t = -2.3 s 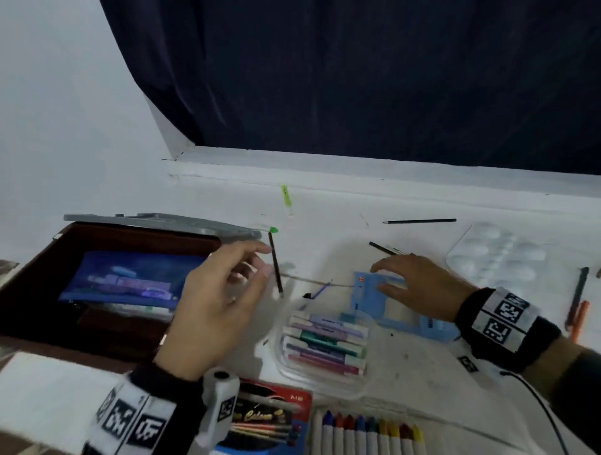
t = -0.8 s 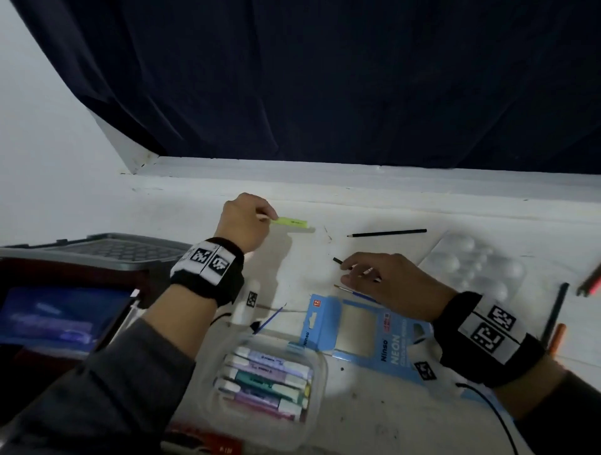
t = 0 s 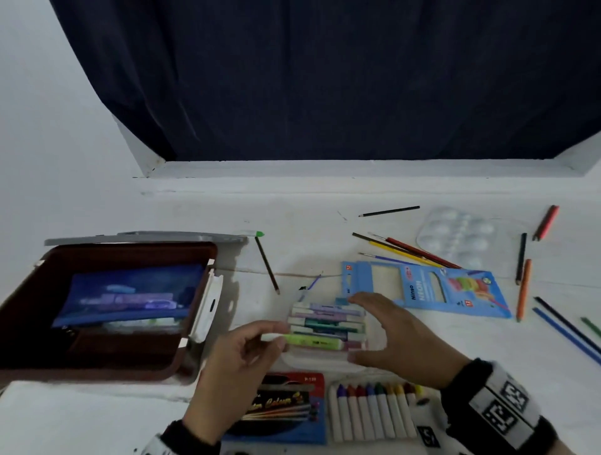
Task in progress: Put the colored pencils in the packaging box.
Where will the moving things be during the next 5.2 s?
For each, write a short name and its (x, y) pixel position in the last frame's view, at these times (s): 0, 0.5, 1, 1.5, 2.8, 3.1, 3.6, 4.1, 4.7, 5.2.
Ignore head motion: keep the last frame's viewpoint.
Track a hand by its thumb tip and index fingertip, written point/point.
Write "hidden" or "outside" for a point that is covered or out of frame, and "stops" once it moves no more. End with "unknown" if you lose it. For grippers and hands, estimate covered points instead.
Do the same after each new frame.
yellow-green highlighter: (313, 341) (329, 349) (334, 346) (330, 345) stops
green crayon in white wrapper: (254, 234) (254, 234) (254, 234) (254, 234) (254, 234) (254, 234) (269, 233) (284, 232) (394, 289) (437, 400)
left hand: (282, 342)/(292, 334) (312, 342)/(319, 337) (315, 342)/(320, 339) (316, 348)/(322, 338) (296, 300)/(298, 282) (288, 288)/(293, 283) (281, 303)/(287, 290) (290, 299)/(296, 287) (297, 310)/(307, 305) (293, 407)/(301, 388)
right hand: (344, 353)/(345, 292) (344, 362)/(343, 292) (346, 357)/(344, 295) (350, 341)/(351, 289) (324, 267)/(319, 252) (289, 239)/(279, 233) (270, 231)/(253, 231) (279, 231)/(275, 232) (394, 284)/(390, 279) (427, 394)/(416, 378)

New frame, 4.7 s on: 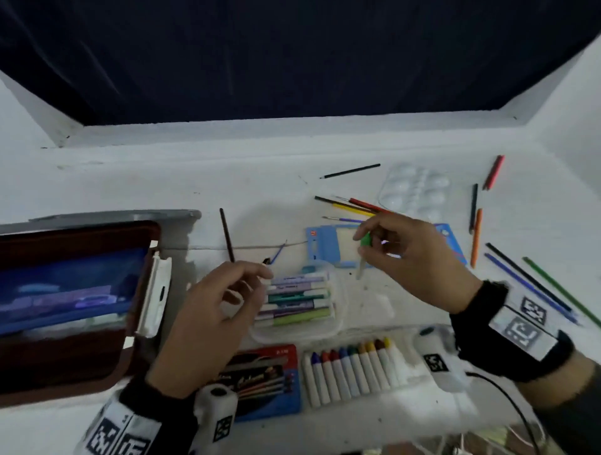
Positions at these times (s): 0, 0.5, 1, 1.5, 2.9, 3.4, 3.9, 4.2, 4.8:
green crayon in white wrapper: (363, 253) (407, 354) (409, 363) (407, 362) (403, 365) stops
black crayon in white wrapper: (266, 265) (266, 265) (266, 265) (266, 265) (266, 265) (266, 265) (263, 254) (285, 226) (417, 330)
left hand: (262, 288)/(272, 281) (267, 387)/(274, 367) (271, 426)/(267, 352) (273, 424)/(273, 351) (239, 272)/(249, 272) (267, 257)/(264, 255) (261, 261)/(253, 258) (292, 218)/(296, 215) (435, 332)/(419, 323)
right hand: (362, 248)/(358, 243) (397, 349)/(386, 337) (404, 370)/(391, 338) (400, 365)/(399, 336) (354, 304)/(355, 292) (329, 287)/(331, 273) (326, 292)/(333, 274) (353, 271)/(352, 266) (421, 322)/(406, 320)

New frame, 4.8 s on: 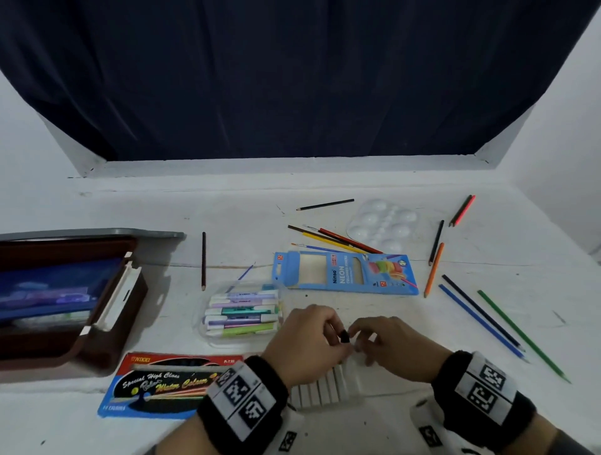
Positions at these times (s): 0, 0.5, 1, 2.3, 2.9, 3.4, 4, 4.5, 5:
black crayon in white wrapper: (346, 345) (346, 371) (350, 380) hidden (327, 380) hidden hidden hidden hidden
clear tray of crayons: (319, 389) (319, 389) (319, 389) (280, 384) (285, 385) hidden hidden hidden hidden
red and blue Water Colour box: (174, 385) (174, 385) (174, 385) (187, 403) (198, 395) (233, 392) (233, 399) (164, 333) outside
left hand: (357, 346)/(346, 337) (350, 359)/(341, 342) (357, 362)/(347, 344) (229, 437)/(233, 359) (158, 404)/(156, 368) (206, 416)/(200, 372) (193, 414)/(198, 386) (59, 344)/(72, 307) outside
right hand: (358, 341)/(346, 339) (357, 342)/(345, 338) (356, 347)/(342, 342) (288, 409)/(280, 360) (320, 348)/(329, 336) (272, 381)/(271, 355) (263, 437)/(258, 362) (203, 382)/(195, 299) outside/(34, 309)

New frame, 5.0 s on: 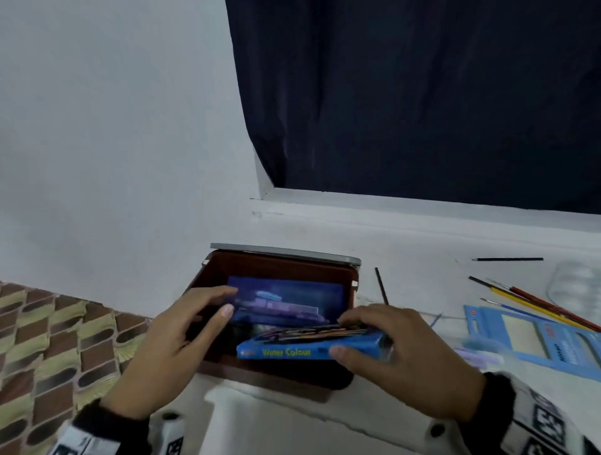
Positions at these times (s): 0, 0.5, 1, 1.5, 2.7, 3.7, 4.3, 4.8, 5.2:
red and blue Water Colour box: (313, 342) (250, 341) (238, 342) (248, 345) (254, 346) hidden hidden hidden hidden
translucent blue pencil pouch: (285, 300) (285, 300) (277, 298) (278, 298) (264, 298) (268, 348) (274, 348) stops
clear plastic marker case: (285, 333) (285, 333) (285, 333) (285, 333) (285, 333) (285, 333) (285, 333) (292, 312) (292, 314)
left hand: (229, 312)/(239, 294) (224, 307)/(235, 300) (222, 306)/(235, 303) (222, 303)/(234, 303) (209, 291)/(226, 267) (223, 312)/(234, 325) (216, 298)/(228, 291) (214, 298)/(227, 290) (212, 293)/(222, 283)
right hand: (336, 355)/(338, 329) (282, 353)/(280, 344) (247, 338)/(286, 366) (252, 329)/(259, 334) (285, 310)/(292, 317) (267, 328)/(268, 349) (274, 329)/(286, 325) (301, 362)/(291, 303) (299, 347)/(288, 282)

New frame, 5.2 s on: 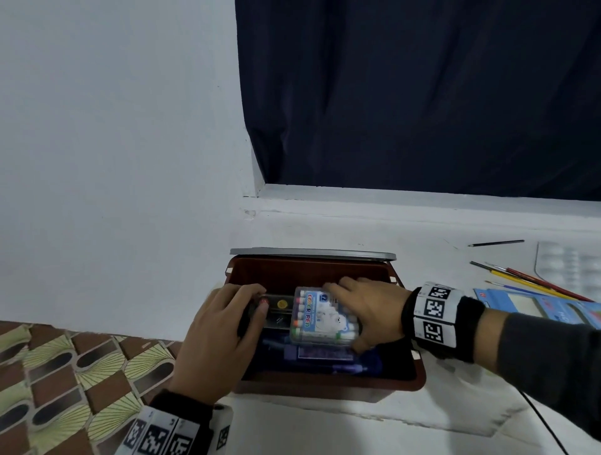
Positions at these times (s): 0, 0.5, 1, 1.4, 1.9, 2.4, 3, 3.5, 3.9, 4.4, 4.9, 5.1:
clear plastic marker case: (327, 316) (284, 332) (270, 326) (272, 325) (261, 312) (261, 312) (261, 312) (261, 312) (261, 312) hidden hidden hidden
light blue colored pencil box: (554, 309) (554, 309) (554, 309) (554, 309) (554, 309) (554, 309) (554, 309) (587, 317) (597, 323) outside outside outside
left hand: (264, 306)/(266, 293) (242, 294)/(244, 275) (238, 292)/(243, 280) (270, 304)/(271, 286) (465, 331)/(464, 326) outside outside outside/(600, 316) outside outside outside outside
right hand: (351, 351)/(323, 284) (311, 324)/(261, 282) (292, 304)/(297, 298) (316, 293)/(315, 282) (496, 330)/(504, 323) outside outside outside outside outside outside outside

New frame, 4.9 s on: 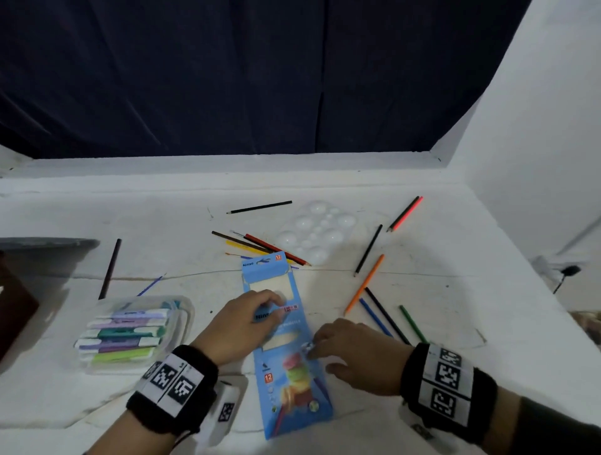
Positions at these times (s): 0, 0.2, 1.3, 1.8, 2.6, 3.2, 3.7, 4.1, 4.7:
light blue colored pencil box: (284, 340) (279, 342) (283, 330) (283, 330) (283, 330) (283, 330) (276, 334) (276, 344) (277, 363)
orange pencil: (364, 284) (364, 284) (368, 279) (326, 242) (260, 262) (275, 275) (264, 281) (265, 291) (255, 307)
green pencil: (414, 326) (414, 326) (440, 340) (399, 264) (300, 257) (297, 247) (293, 251) (284, 268) (263, 302)
left hand: (285, 309)/(285, 305) (291, 306)/(293, 303) (357, 302)/(351, 289) (308, 248)/(302, 256) (241, 226)/(253, 230) (275, 246)/(278, 240) (262, 265)/(264, 267) (265, 298)/(269, 275) (257, 316)/(258, 290)
right hand: (326, 364)/(306, 350) (322, 373)/(302, 357) (424, 318)/(437, 322) (398, 251)/(380, 247) (289, 255)/(289, 277) (287, 241)/(285, 265) (284, 245)/(283, 268) (273, 267)/(281, 280) (261, 314)/(255, 296)

